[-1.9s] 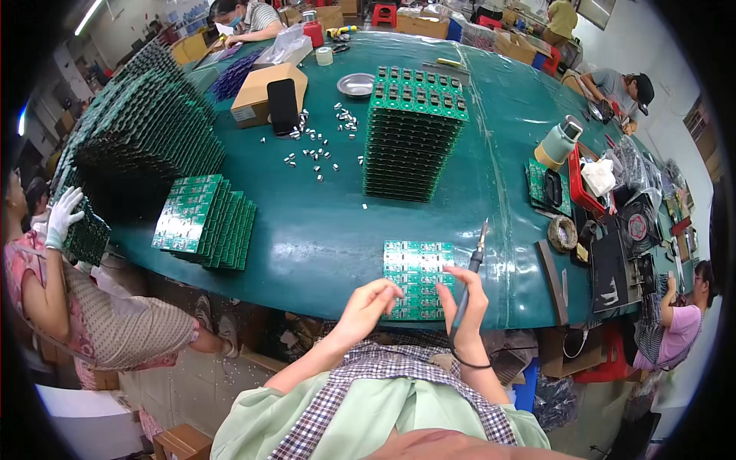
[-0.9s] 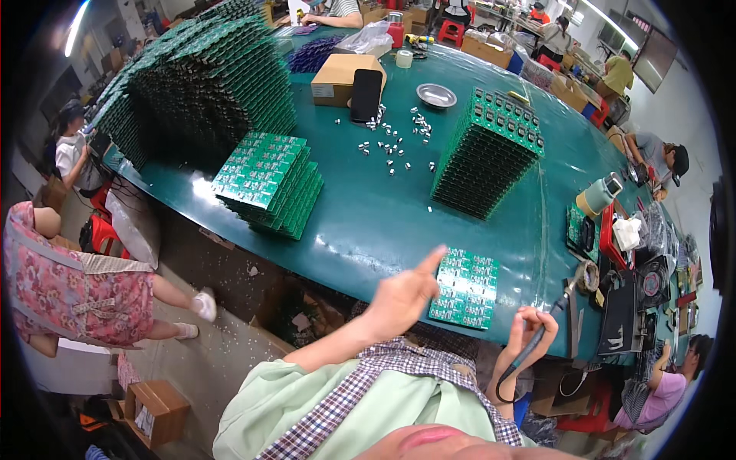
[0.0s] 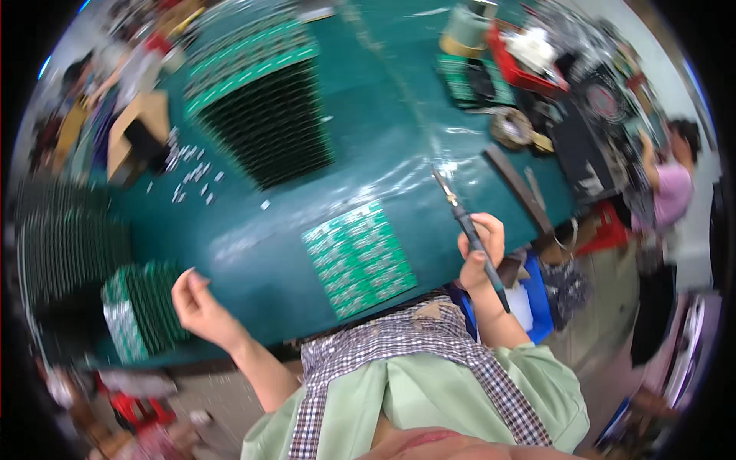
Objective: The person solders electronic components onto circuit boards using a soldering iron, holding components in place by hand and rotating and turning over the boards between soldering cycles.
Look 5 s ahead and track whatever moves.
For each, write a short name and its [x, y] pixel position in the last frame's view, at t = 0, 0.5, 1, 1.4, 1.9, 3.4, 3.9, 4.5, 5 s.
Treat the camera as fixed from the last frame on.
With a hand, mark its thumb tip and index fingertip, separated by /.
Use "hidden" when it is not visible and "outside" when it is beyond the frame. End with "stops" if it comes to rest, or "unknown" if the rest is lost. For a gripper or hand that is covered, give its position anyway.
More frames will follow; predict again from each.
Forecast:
soldering iron: [469, 231] [520, 203] [436, 237] [429, 242] [427, 242] [432, 257] [443, 265] [438, 267] [438, 274]
thin solder wire: hidden hidden [306, 289] [308, 288] [310, 290] [320, 300] [320, 309] [324, 308] [326, 311]
left hand: [191, 274]/[195, 270] [323, 243]/[323, 238] [360, 232]/[357, 227] [362, 232]/[357, 230] [365, 231]/[359, 231] [371, 244]/[367, 240] [373, 259]/[371, 251] stops
right hand: [480, 256]/[470, 214] [506, 203]/[515, 191] [440, 235]/[435, 226] [431, 238]/[428, 231] [427, 240]/[425, 232] [435, 253]/[433, 247] [447, 262]/[444, 255] [441, 264]/[440, 258] [442, 273]/[439, 265]

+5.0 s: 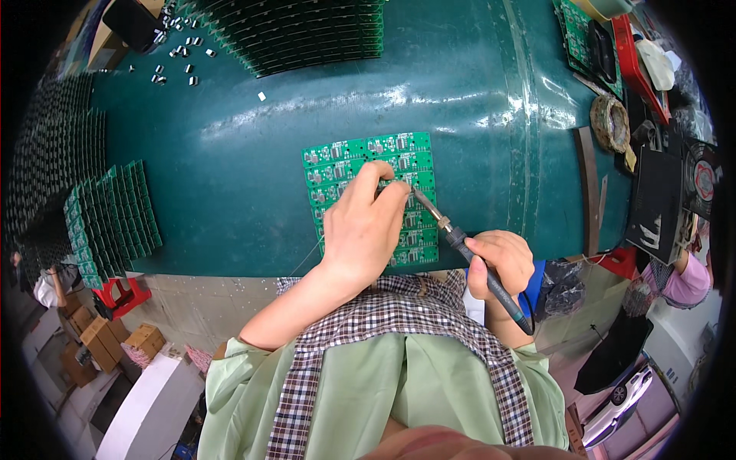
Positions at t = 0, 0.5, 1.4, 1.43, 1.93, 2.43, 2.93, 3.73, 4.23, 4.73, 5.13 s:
soldering iron: [467, 251] [473, 260] [470, 268] [473, 269] [469, 271] [465, 278] [473, 278] [470, 285] [466, 284] [475, 297] [466, 298]
thin solder wire: [313, 250] [312, 261] [315, 268] [315, 268] hidden hidden hidden hidden hidden hidden hidden
left hand: [397, 200]/[396, 189] [395, 214]/[397, 204] [398, 218]/[399, 210] [398, 219]/[398, 210] [397, 228]/[396, 219] [399, 229]/[398, 220] [395, 239]/[396, 231] [396, 242]/[394, 235] [399, 238]/[396, 233] [398, 253]/[398, 246] [399, 253]/[399, 248]
right hand: [473, 251]/[473, 240] [480, 259]/[479, 249] [476, 271]/[476, 260] [479, 271]/[478, 261] [475, 272]/[474, 262] [469, 279]/[469, 268] [477, 281]/[478, 268] [475, 285]/[477, 277] [470, 283]/[472, 275] [479, 301]/[480, 290] [472, 298]/[473, 288]

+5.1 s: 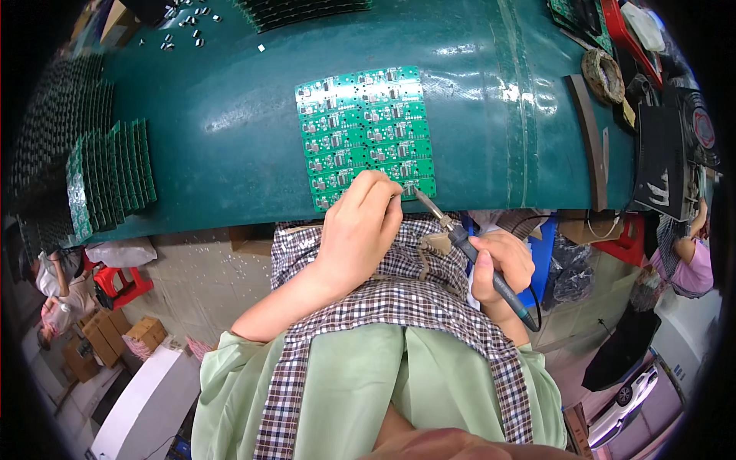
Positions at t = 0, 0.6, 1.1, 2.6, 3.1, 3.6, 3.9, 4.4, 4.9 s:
soldering iron: [470, 250] [467, 254] [492, 211] [406, 157] [410, 164] [404, 175] [415, 184] [409, 190] [419, 202]
thin solder wire: hidden hidden [202, 164] [250, 186] [253, 197] [256, 200] [252, 203] [260, 207] [258, 221]
left hand: [395, 200]/[395, 193] [403, 203]/[405, 197] [191, 174]/[191, 172] [332, 120]/[327, 115] [329, 129]/[327, 120] [337, 137]/[335, 124] [332, 144]/[326, 134] [339, 147]/[336, 138] [335, 163]/[332, 153]
right hand: [476, 250]/[477, 238] [474, 259]/[475, 248] [483, 231]/[499, 208] [412, 160]/[416, 147] [418, 168]/[420, 155] [408, 182]/[408, 167] [422, 188]/[424, 175] [416, 195]/[415, 181] [428, 206]/[427, 194]

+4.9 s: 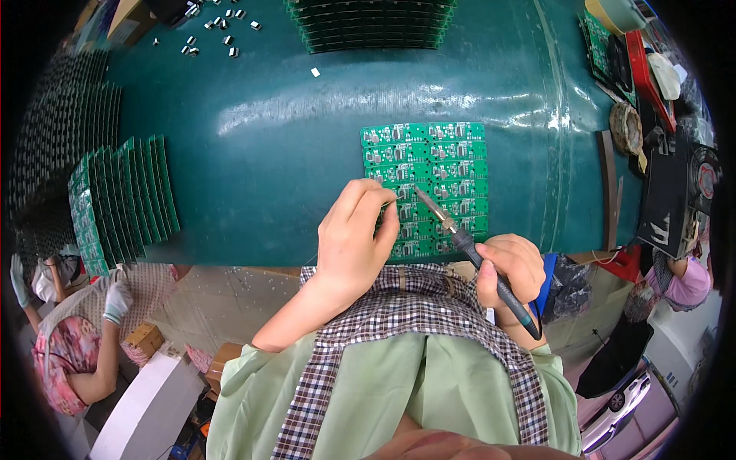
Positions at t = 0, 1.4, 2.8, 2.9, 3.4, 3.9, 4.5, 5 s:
soldering iron: [474, 253] [467, 273] [471, 278] [471, 279] [464, 283] [462, 287] [466, 298] [461, 296]
left hand: [390, 205]/[390, 197] [389, 220]/[391, 213] [388, 231]/[391, 227] [392, 238]/[395, 234] [395, 236]/[393, 229] [397, 236]/[397, 229] [394, 249]/[395, 245] [400, 245]/[402, 242]
right hand: [481, 257]/[482, 247] [472, 274]/[473, 263] [472, 284]/[478, 272] [474, 287]/[478, 274] [471, 287]/[474, 278] [467, 288]/[470, 279] [472, 301]/[475, 292] [468, 298]/[469, 289]

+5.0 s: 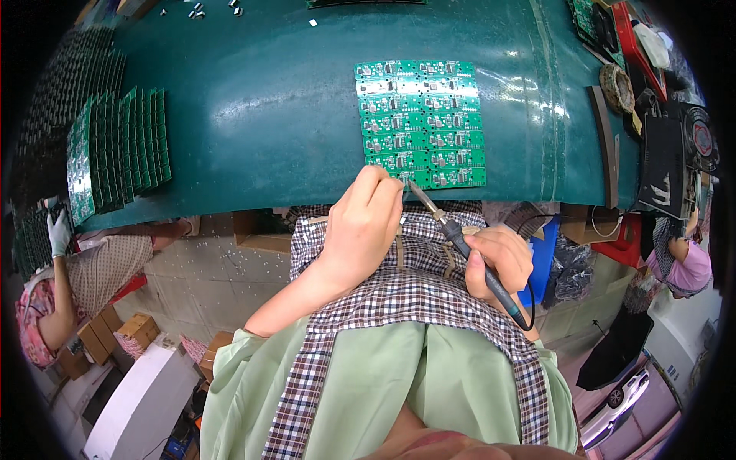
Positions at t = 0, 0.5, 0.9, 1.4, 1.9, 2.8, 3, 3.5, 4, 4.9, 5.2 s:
soldering iron: [463, 246] [497, 243] [649, 182] [605, 140] [569, 138] [572, 140] [617, 126] hidden hidden [603, 102] [609, 168]
green circuit board panel: [421, 123] [421, 123] [421, 123] [421, 123] [382, 124] [69, 158] [84, 158] [77, 161] stops
green circuit board panel: hidden hidden hidden hidden hidden hidden hidden hidden hidden [647, 187] [526, 152]
left hand: [396, 194]/[397, 188] [365, 179]/[364, 165] [330, 161]/[335, 158] [346, 166]/[342, 157] [331, 158]/[329, 134] [73, 180]/[73, 163] [84, 184]/[83, 169] [78, 254]/[77, 229] [152, 222]/[196, 198] [242, 189]/[271, 170] [206, 242]/[265, 239]
right hand: [471, 249]/[471, 237] [501, 248]/[506, 240] [643, 168]/[658, 168] [590, 133]/[604, 118] [561, 137]/[560, 122] [566, 129]/[565, 117] [605, 114]/[604, 99] unknown

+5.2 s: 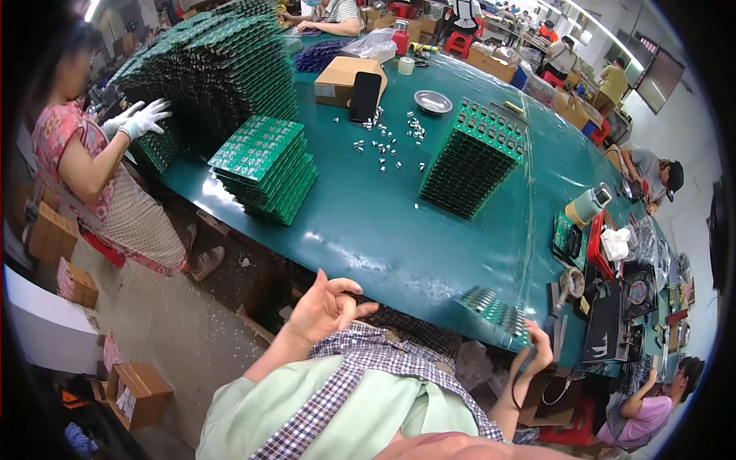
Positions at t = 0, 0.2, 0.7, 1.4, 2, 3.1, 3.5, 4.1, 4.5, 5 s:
soldering iron: [550, 325] [509, 307] [493, 285] [490, 287] [491, 292] [496, 300] [509, 277] [495, 269] [497, 270] [503, 285]
green circuit board panel: [497, 313] [454, 306] [443, 290] [442, 289] [444, 293] [439, 291] [432, 298] [435, 294] [434, 295] [434, 286]
left hand: [313, 267]/[361, 285] [394, 289]/[401, 265] [401, 274]/[408, 270] [402, 272]/[407, 265] [402, 277]/[410, 269] [400, 286]/[408, 276] [396, 285]/[405, 286] [394, 288]/[401, 289] [395, 287]/[401, 286] [396, 279]/[398, 270]
right hand: [527, 333]/[527, 328] [488, 314]/[490, 312] [470, 299]/[476, 294] [469, 299]/[474, 296] [471, 305]/[474, 299] [468, 305]/[476, 300] [478, 292]/[490, 290] [468, 288]/[481, 281] [465, 288]/[479, 283] [465, 300]/[482, 291]

